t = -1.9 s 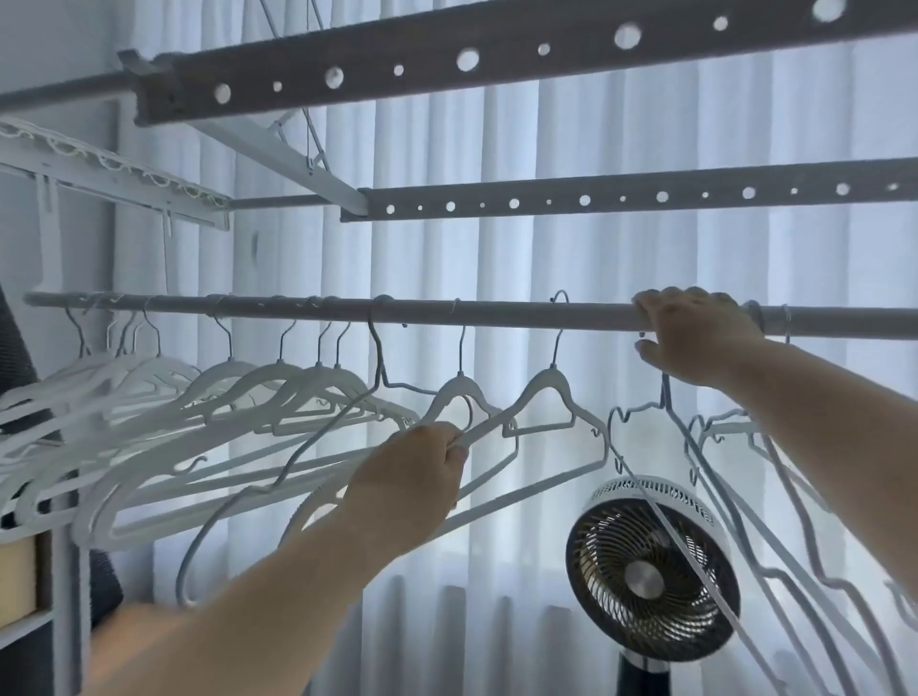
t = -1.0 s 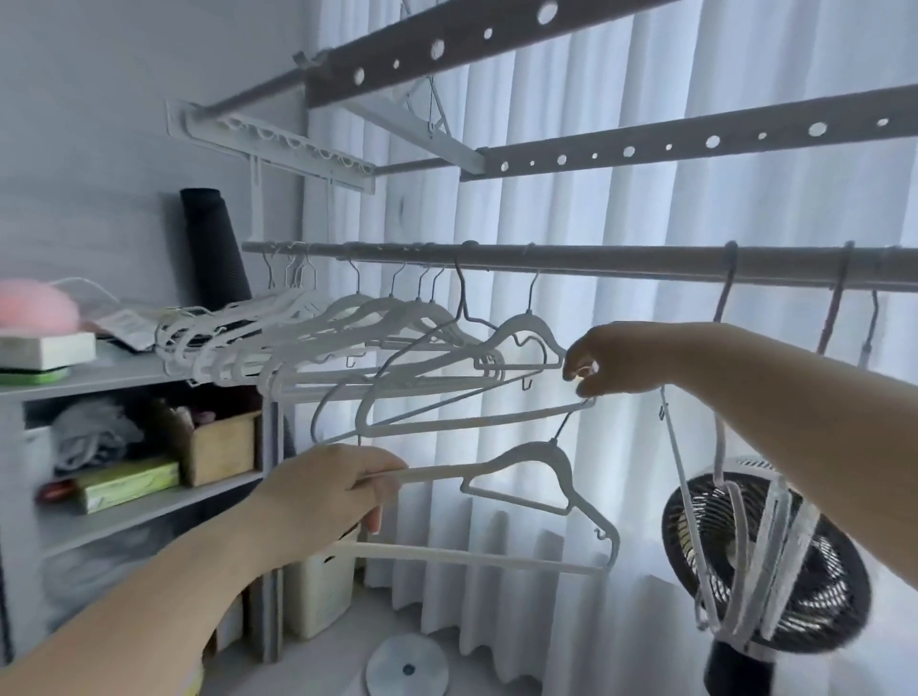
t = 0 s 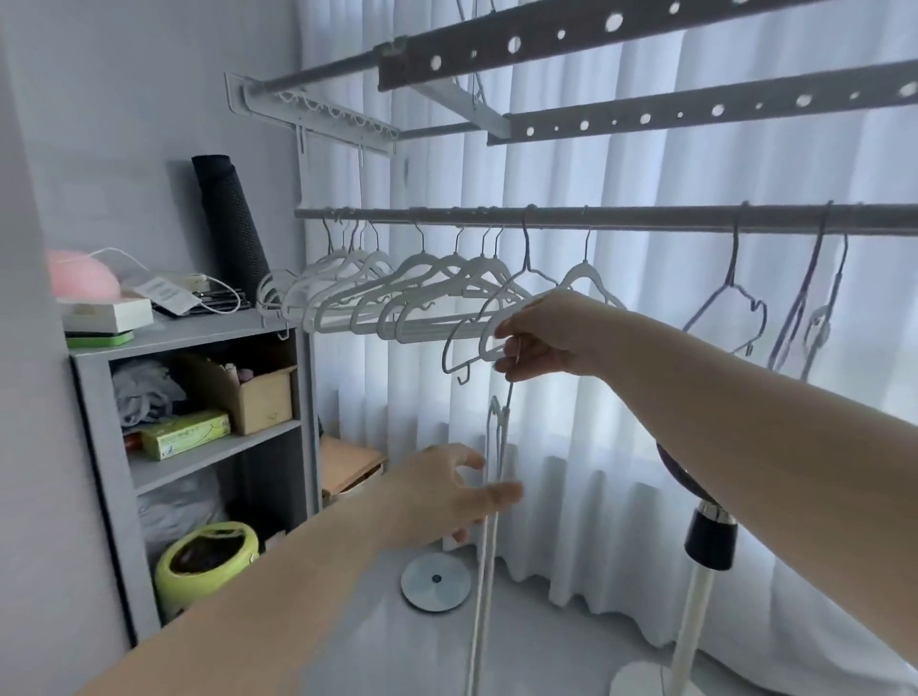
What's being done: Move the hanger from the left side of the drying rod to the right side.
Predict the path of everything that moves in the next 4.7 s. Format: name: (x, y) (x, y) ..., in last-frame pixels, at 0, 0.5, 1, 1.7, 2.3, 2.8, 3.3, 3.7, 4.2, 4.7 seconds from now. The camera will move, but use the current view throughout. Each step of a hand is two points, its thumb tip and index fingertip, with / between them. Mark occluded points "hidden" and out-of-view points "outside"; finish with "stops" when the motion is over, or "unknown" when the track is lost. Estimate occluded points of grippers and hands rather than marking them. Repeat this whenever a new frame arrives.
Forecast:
white plastic hanger: (492, 495) (543, 437) (544, 392) (552, 349) (671, 275) (696, 296) (690, 300) (667, 286) stops
white plastic hanger: (577, 284) (577, 284) (577, 284) (577, 284) (577, 284) (577, 284) (577, 284) (597, 281) (610, 311) (597, 334)
gray wire hanger: (724, 319) (724, 319) (724, 319) (724, 319) (693, 322) (711, 321) (711, 307) stops
left hand: (524, 479)/(490, 452) (502, 434)/(509, 452) (503, 391)/(509, 409) (523, 344)/(528, 358) (622, 272)/(633, 286) (656, 300)/(660, 314) (567, 288)/(545, 269) (545, 302)/(547, 314) (564, 308)/(569, 323) (527, 324)/(524, 343)
right hand: (501, 334)/(501, 341) (557, 296)/(550, 302) (613, 314)/(584, 298) (639, 313)/(618, 324) (726, 227)/(703, 211) (702, 220)/(696, 192) (667, 224)/(672, 201) (679, 220)/(674, 199) (672, 226)/(665, 197) (610, 259)/(587, 228)

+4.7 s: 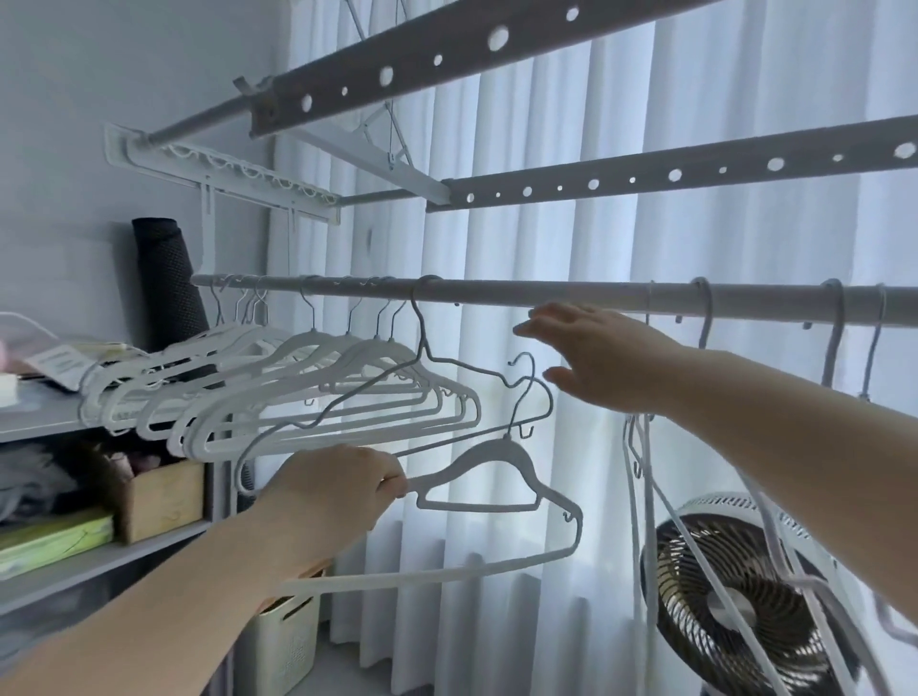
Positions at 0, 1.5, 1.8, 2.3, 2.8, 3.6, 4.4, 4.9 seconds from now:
white plastic hanger: (473, 517) outside (235, 565) (409, 408) (483, 417) (499, 429) (523, 458) (523, 458)
left hand: (403, 459)/(404, 485) (164, 612)/(153, 654) (265, 514)/(274, 533) (406, 369)/(424, 375) (469, 382)/(492, 389) (508, 376)/(497, 363) (287, 348)/(298, 339) (274, 383)/(286, 365)
right hand: (531, 359)/(499, 312) (287, 400)/(263, 409) (439, 379)/(423, 378) (599, 314)/(590, 271) (618, 311)/(610, 278) (584, 318)/(584, 275) (421, 286)/(431, 248) (394, 304)/(401, 271)

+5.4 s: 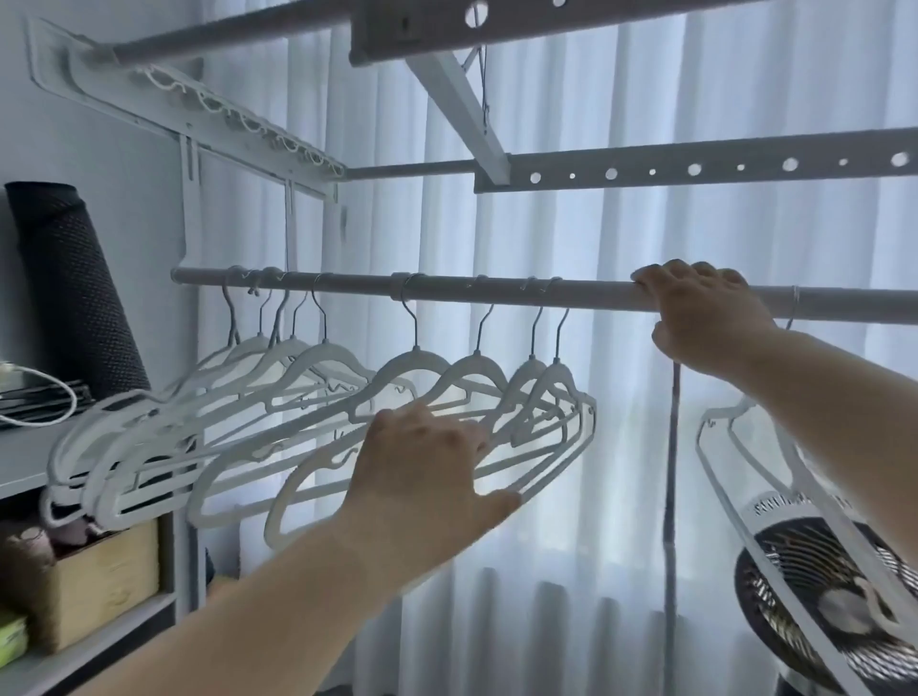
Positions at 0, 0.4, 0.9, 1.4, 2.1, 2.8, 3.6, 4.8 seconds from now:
gray wire hanger: (671, 502) (732, 525) (732, 525) (732, 525) (732, 525) (732, 525) (732, 525) (759, 463)
white plastic hanger: (534, 423) (556, 426) (569, 524) (565, 589) outside outside (550, 417) (605, 463)
white plastic hanger: (509, 409) (509, 409) (509, 409) (509, 409) (509, 409) (509, 409) (509, 409) (513, 428)
left hand: (532, 466)/(501, 422) (501, 399)/(494, 405) (517, 461)/(511, 480) (420, 557)/(436, 595) outside outside (549, 384)/(565, 390) (500, 418)/(481, 403)
right hand: (663, 313)/(632, 273) (702, 316)/(669, 278) (680, 317)/(657, 265) (595, 419)/(618, 447) (537, 529)/(531, 547) (657, 487)/(611, 473) (708, 327)/(694, 265) (596, 301)/(589, 257)

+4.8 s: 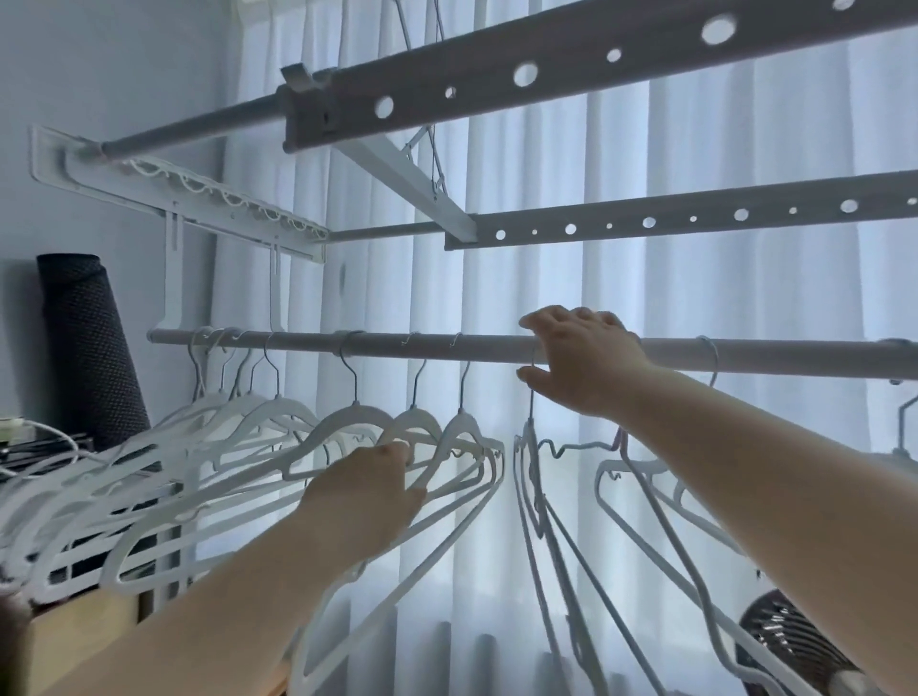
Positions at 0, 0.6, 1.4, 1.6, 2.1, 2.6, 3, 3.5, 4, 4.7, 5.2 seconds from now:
gray wire hanger: (645, 531) (674, 567) stops
white plastic hanger: (545, 524) (596, 534) stops
white plastic hanger: (438, 488) (452, 471) (425, 571) (401, 646) outside outside outside outside (375, 521) (476, 503) (484, 506)
white plastic hanger: (394, 438) (394, 438) (394, 438) (394, 438) (394, 438) (394, 438) (394, 438) (394, 438) (394, 438) (394, 438) (402, 484)
left hand: (421, 477)/(411, 461) (417, 461)/(419, 482) (396, 557)/(400, 575) (350, 647)/(354, 664) outside unknown
right hand: (515, 358)/(514, 314) (547, 361)/(554, 333) (548, 371)/(548, 322) (475, 426)/(458, 373) (303, 590)/(324, 642) outside outside (436, 502)/(410, 495) (532, 412)/(516, 364) (550, 359)/(540, 328) (472, 355)/(486, 327)

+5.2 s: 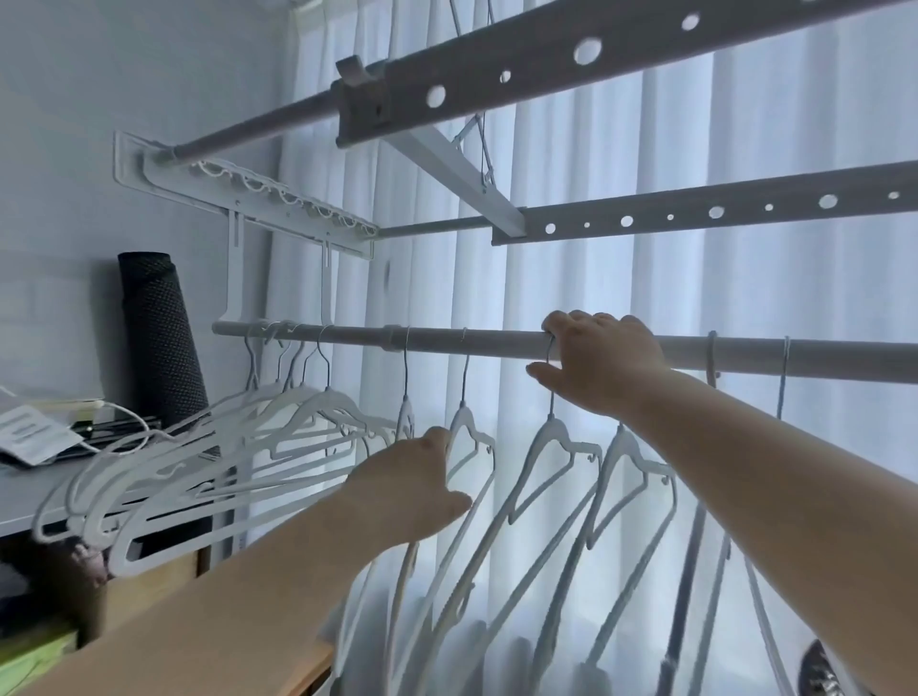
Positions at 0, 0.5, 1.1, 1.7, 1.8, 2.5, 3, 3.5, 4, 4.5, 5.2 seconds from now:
white plastic hanger: (531, 509) (589, 566) (589, 566) (589, 566) (589, 566) (589, 566) (589, 566) (589, 566) (589, 566) (554, 524) (502, 480)
white plastic hanger: (448, 481) (447, 464) (436, 565) outside outside outside outside (380, 528) (448, 484) (458, 490) (432, 480)
left hand: (463, 489)/(447, 440) (400, 458)/(420, 469) (396, 552)/(416, 555) outside outside unknown
right hand: (525, 351)/(540, 322) (544, 355)/(549, 327) (485, 365)/(480, 308) (348, 542)/(372, 590) (276, 545)/(287, 620) outside (282, 531)/(247, 557) (535, 389)/(532, 335) (545, 353)/(539, 327) (534, 355)/(534, 323) (388, 319)/(384, 277)

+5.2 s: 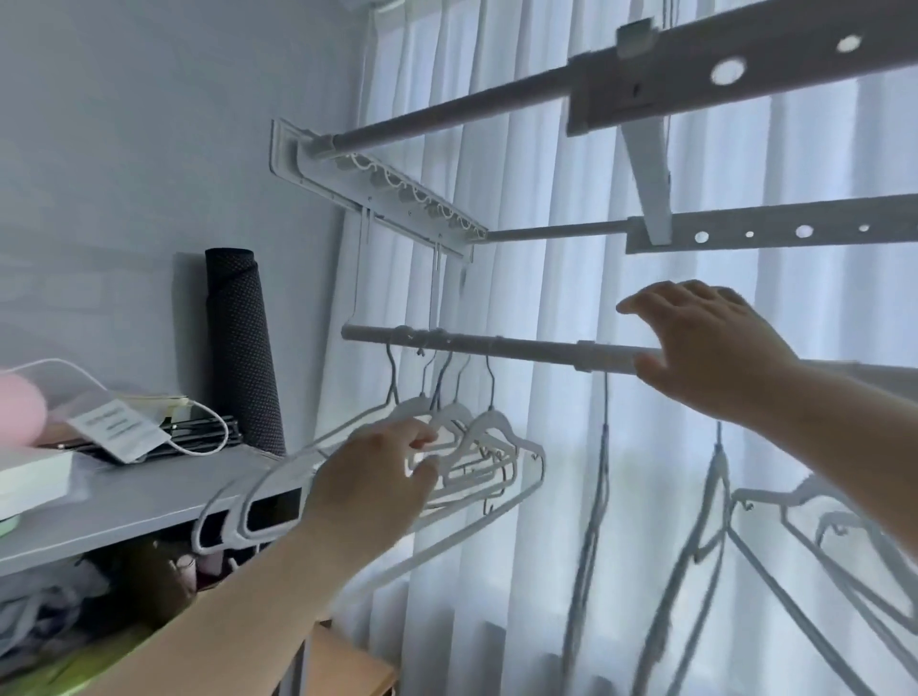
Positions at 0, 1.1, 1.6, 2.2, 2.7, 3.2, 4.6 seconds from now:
white plastic hanger: (466, 481) (444, 487) (466, 503) (482, 490) stops
white plastic hanger: (442, 431) (410, 462) (433, 497) (367, 590) outside outside (427, 446)
left hand: (438, 428)/(442, 405) (344, 443)/(353, 466) (383, 448)/(383, 474) (232, 525)/(241, 547) (74, 592)/(93, 577) outside/(167, 603) (404, 409)/(416, 419)
right hand: (622, 339)/(603, 289) (501, 356)/(496, 332) (525, 361)/(516, 331) (429, 441)/(446, 448) (296, 493)/(285, 519) (139, 491)/(124, 506) (520, 361)/(513, 332)

